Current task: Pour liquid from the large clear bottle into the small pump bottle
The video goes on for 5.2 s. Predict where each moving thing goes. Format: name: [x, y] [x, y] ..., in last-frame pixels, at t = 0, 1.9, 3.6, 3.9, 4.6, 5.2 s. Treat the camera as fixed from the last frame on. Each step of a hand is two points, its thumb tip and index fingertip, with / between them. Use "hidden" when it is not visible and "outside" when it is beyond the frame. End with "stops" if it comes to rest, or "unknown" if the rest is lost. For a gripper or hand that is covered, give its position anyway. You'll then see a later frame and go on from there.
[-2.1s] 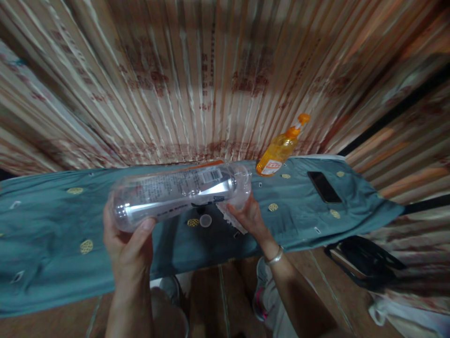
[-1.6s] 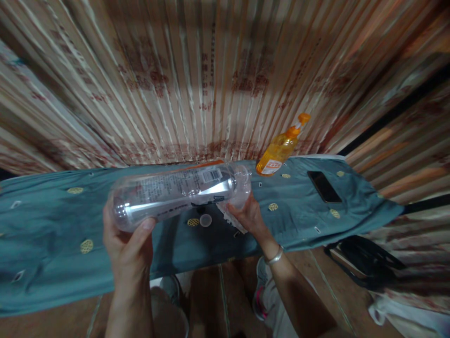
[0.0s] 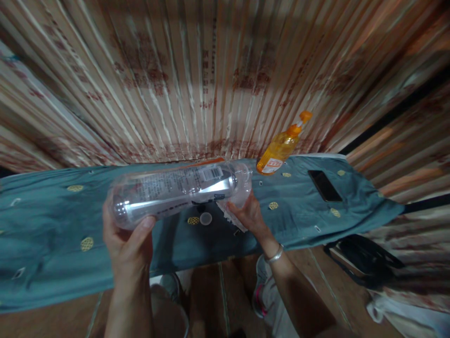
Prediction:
left hand: [159, 216]/[126, 185] [157, 217]/[117, 186] [157, 218]/[120, 186] [157, 218]/[120, 185] [160, 218]/[126, 185] [159, 219]/[129, 187]

